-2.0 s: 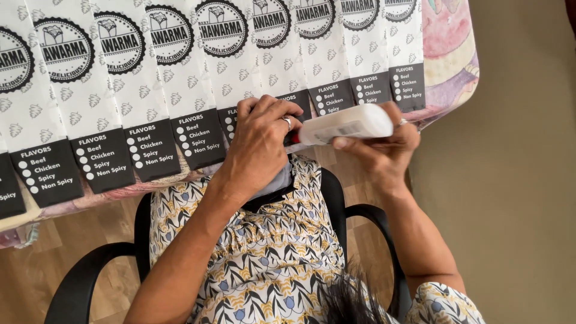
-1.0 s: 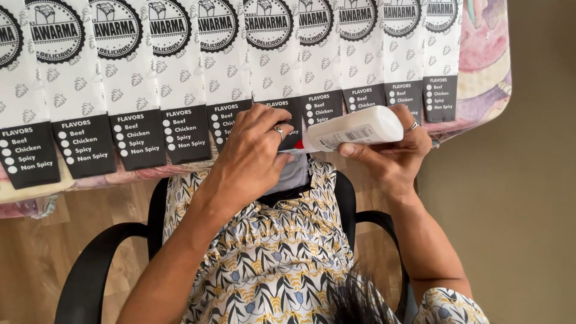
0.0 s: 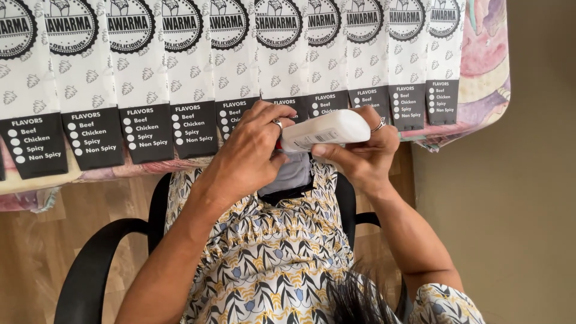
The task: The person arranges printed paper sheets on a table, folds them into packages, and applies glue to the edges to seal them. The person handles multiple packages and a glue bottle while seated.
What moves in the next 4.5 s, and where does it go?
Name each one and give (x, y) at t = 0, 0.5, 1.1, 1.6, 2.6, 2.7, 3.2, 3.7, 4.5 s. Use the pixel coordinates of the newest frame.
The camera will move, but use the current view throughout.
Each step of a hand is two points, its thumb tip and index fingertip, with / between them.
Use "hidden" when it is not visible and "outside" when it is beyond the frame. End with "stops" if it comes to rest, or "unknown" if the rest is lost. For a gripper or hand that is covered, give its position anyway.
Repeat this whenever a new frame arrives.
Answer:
white glue bottle with red nozzle: (325, 131) (352, 133) (344, 134) (386, 126) (280, 133) (278, 133) (275, 133) (302, 134) (288, 130)
left hand: (283, 158)/(287, 132) (286, 142)/(291, 132) (271, 135)/(290, 133) (281, 132)/(295, 133) (240, 163)/(238, 148) (238, 162)/(236, 152) (243, 162)/(238, 147) (241, 148)/(242, 143) (224, 145)/(241, 148)
right hand: (317, 150)/(337, 130) (339, 148)/(365, 130) (335, 147)/(358, 126) (374, 138)/(404, 120) (274, 149)/(293, 129) (272, 148)/(290, 129) (265, 152)/(284, 127) (291, 148)/(312, 126) (282, 145)/(299, 121)

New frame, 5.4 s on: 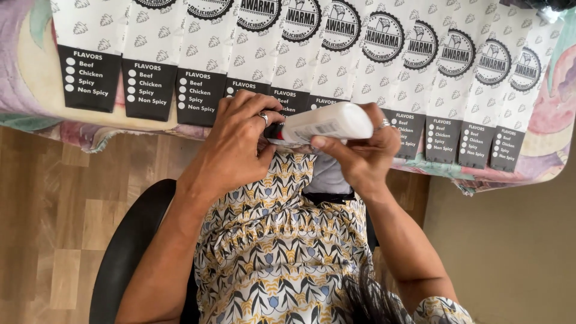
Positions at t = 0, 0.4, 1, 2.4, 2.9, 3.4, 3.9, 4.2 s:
white glue bottle with red nozzle: (327, 124) (350, 129) (354, 128) (366, 125) (287, 114) (292, 113) (313, 112) (299, 117)
left hand: (270, 149)/(276, 128) (268, 149)/(278, 127) (273, 141)/(277, 128) (250, 114)/(263, 118) (231, 146)/(239, 124) (225, 147)/(238, 123) (233, 136)/(241, 121) (237, 133)/(242, 120)
right hand: (316, 142)/(338, 121) (338, 144)/(360, 126) (344, 145)/(367, 125) (356, 138)/(385, 120) (287, 131)/(306, 106) (283, 132)/(301, 108) (305, 132)/(328, 109) (292, 137)/(316, 114)

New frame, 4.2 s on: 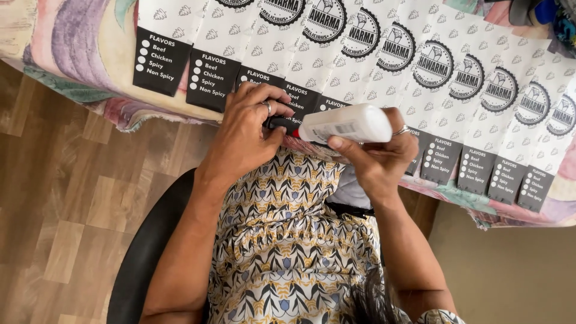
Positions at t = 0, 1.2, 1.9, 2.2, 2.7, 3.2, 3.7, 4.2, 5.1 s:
white glue bottle with red nozzle: (345, 125) (363, 118) (280, 96) (304, 104) (323, 99) (290, 101) (278, 92) (322, 93) (252, 79)
left hand: (281, 131)/(288, 120) (256, 106)/(272, 105) (232, 132)/(241, 110) (233, 132)/(241, 109) (241, 126)/(243, 108) (236, 117)/(241, 108) (224, 109)/(241, 108) (207, 98)/(223, 94) (194, 123)/(195, 97)
right hand: (334, 142)/(362, 124) (353, 132)/(384, 115) (271, 112)/(291, 88) (303, 120)/(319, 97) (316, 114)/(338, 92) (285, 118)/(306, 98) (272, 109)/(292, 87) (318, 107)/(339, 88) (249, 97)/(261, 67)

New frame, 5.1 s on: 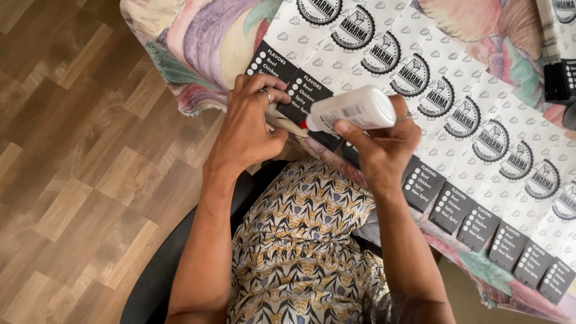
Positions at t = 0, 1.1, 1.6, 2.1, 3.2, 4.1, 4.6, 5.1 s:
white glue bottle with red nozzle: (350, 111) (341, 110) (350, 107) (357, 110) (267, 46) (303, 67) (282, 58) (269, 44)
left hand: (277, 131)/(288, 109) (284, 114)/(289, 104) (266, 109)/(287, 105) (266, 108)/(287, 103) (231, 90)/(241, 74) (241, 86)/(245, 67) (228, 77)/(245, 66) (227, 75)/(241, 72)
right hand: (341, 124)/(362, 103) (327, 122)/(350, 105) (344, 119)/(363, 103) (352, 121)/(370, 103) (250, 60)/(269, 50) (287, 80)/(307, 69) (266, 72)/(286, 54) (256, 60)/(275, 35)

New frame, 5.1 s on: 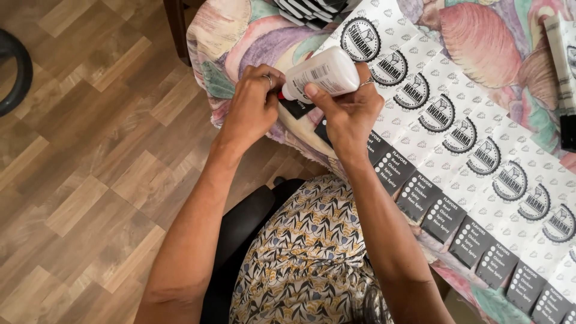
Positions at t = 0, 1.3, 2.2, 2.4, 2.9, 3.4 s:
white glue bottle with red nozzle: (320, 76) (352, 98) outside outside outside outside
left hand: (271, 97)/(284, 96) (270, 97)/(292, 98) (517, 233)/(533, 228) outside outside outside
right hand: (307, 88)/(326, 69) (338, 107)/(361, 94) outside outside outside outside

